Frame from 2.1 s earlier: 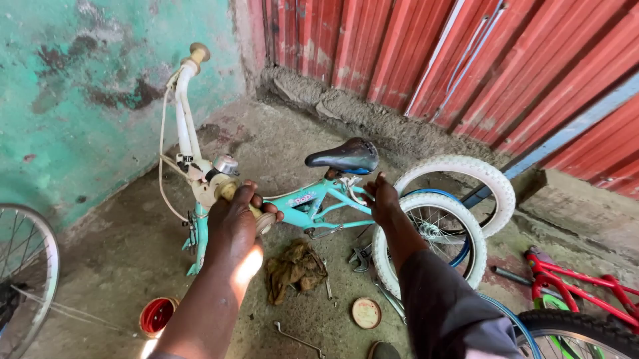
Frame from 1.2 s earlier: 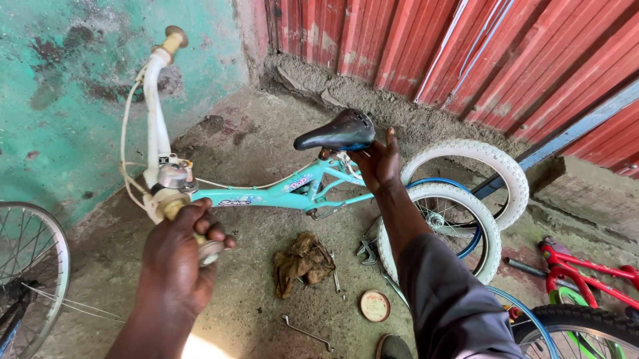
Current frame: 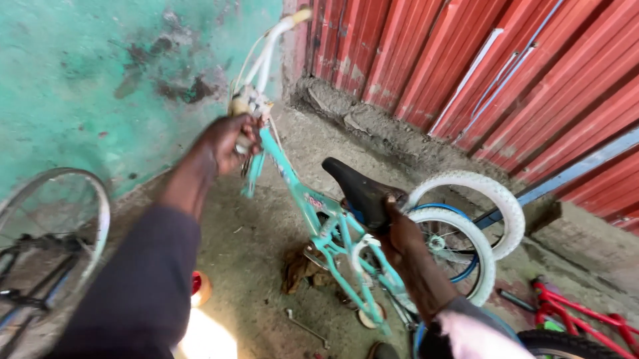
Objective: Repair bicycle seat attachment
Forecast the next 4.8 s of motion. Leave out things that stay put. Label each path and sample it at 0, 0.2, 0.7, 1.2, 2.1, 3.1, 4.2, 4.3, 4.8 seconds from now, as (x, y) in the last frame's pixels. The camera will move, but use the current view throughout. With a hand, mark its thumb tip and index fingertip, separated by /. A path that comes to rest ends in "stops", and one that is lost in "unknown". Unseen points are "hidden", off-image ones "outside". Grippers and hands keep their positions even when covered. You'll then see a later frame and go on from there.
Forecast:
turquoise child's bicycle frame with black seat: (312, 204) (321, 193) (305, 175) (297, 211) (284, 215) stops
left hand: (254, 124)/(258, 125) (260, 100)/(243, 94) (308, 200)/(291, 216) (298, 230)/(266, 233) (285, 226)/(258, 234) (285, 229)/(256, 235) stops
right hand: (388, 194)/(380, 205) (364, 191)/(354, 196) (313, 224)/(304, 235) (259, 291)/(262, 296) (306, 277)/(308, 278) (290, 286)/(295, 290) stops

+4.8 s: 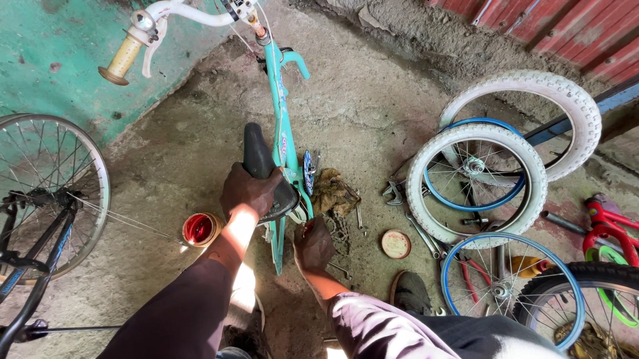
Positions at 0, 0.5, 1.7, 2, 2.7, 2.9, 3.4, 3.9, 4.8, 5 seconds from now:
left hand: (285, 167)/(252, 176) (255, 168)/(225, 166) (319, 222)/(269, 220) (319, 220)/(271, 215) (320, 223)/(269, 217) (317, 217)/(270, 215) (311, 220)/(267, 220) (311, 222)/(268, 219) (311, 220)/(269, 221) (312, 217)/(272, 216)
right hand: (300, 228)/(306, 230) (336, 258)/(348, 263) (316, 206)/(315, 206) (317, 210)/(315, 209) (314, 206)/(315, 208) (315, 204)/(315, 207) (314, 200)/(317, 204) (319, 204)/(320, 204) (311, 200)/(316, 203) (313, 203)/(313, 204)

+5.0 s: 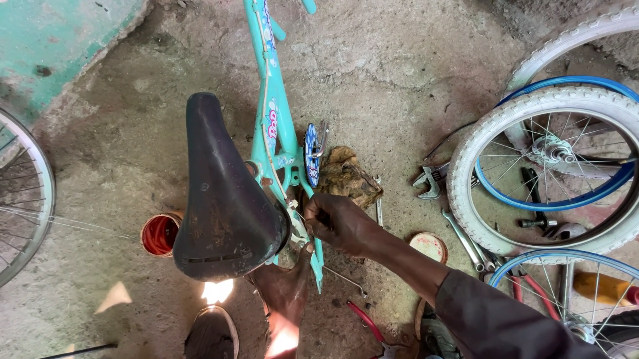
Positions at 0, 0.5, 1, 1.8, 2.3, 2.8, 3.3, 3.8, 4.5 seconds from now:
left hand: (310, 243)/(255, 235) (310, 249)/(257, 232) (309, 247)/(259, 232) (309, 247)/(260, 231) (266, 253)/(274, 248) (306, 244)/(254, 242) (309, 245)/(263, 237) stops
right hand: (312, 223)/(312, 224) (318, 234)/(314, 232) (324, 237)/(321, 247) (324, 239)/(324, 241) (311, 227)/(316, 223) (315, 219)/(307, 223) (310, 216)/(311, 226) (303, 215)/(310, 226) (309, 217)/(309, 226)

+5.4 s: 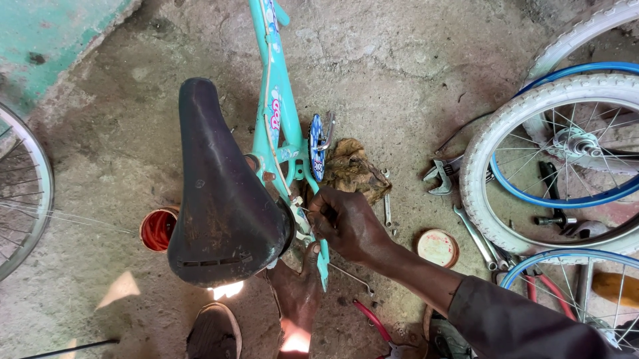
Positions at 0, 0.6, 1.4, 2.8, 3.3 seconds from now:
left hand: (318, 245)/(266, 228) (317, 245)/(269, 229) (318, 246)/(266, 230) (317, 247)/(268, 237) (302, 246)/(297, 239)

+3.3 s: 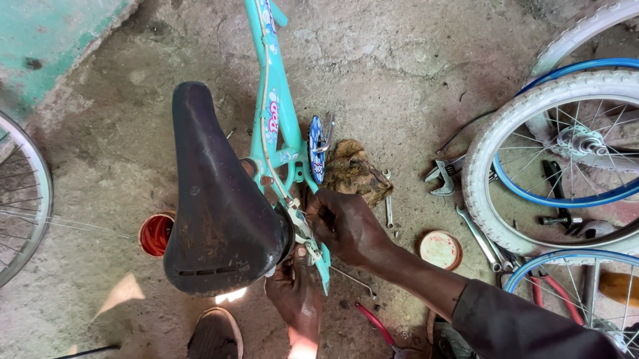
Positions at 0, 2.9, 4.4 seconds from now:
turquoise child's bicycle frame with black seat: (274, 116) (358, 50) (355, 83)
left hand: (302, 250)/(296, 243) (281, 203)/(259, 208) (288, 208)/(258, 155)
right hand: (321, 218)/(317, 225) (338, 46)/(317, 115) (340, 140)/(345, 135)

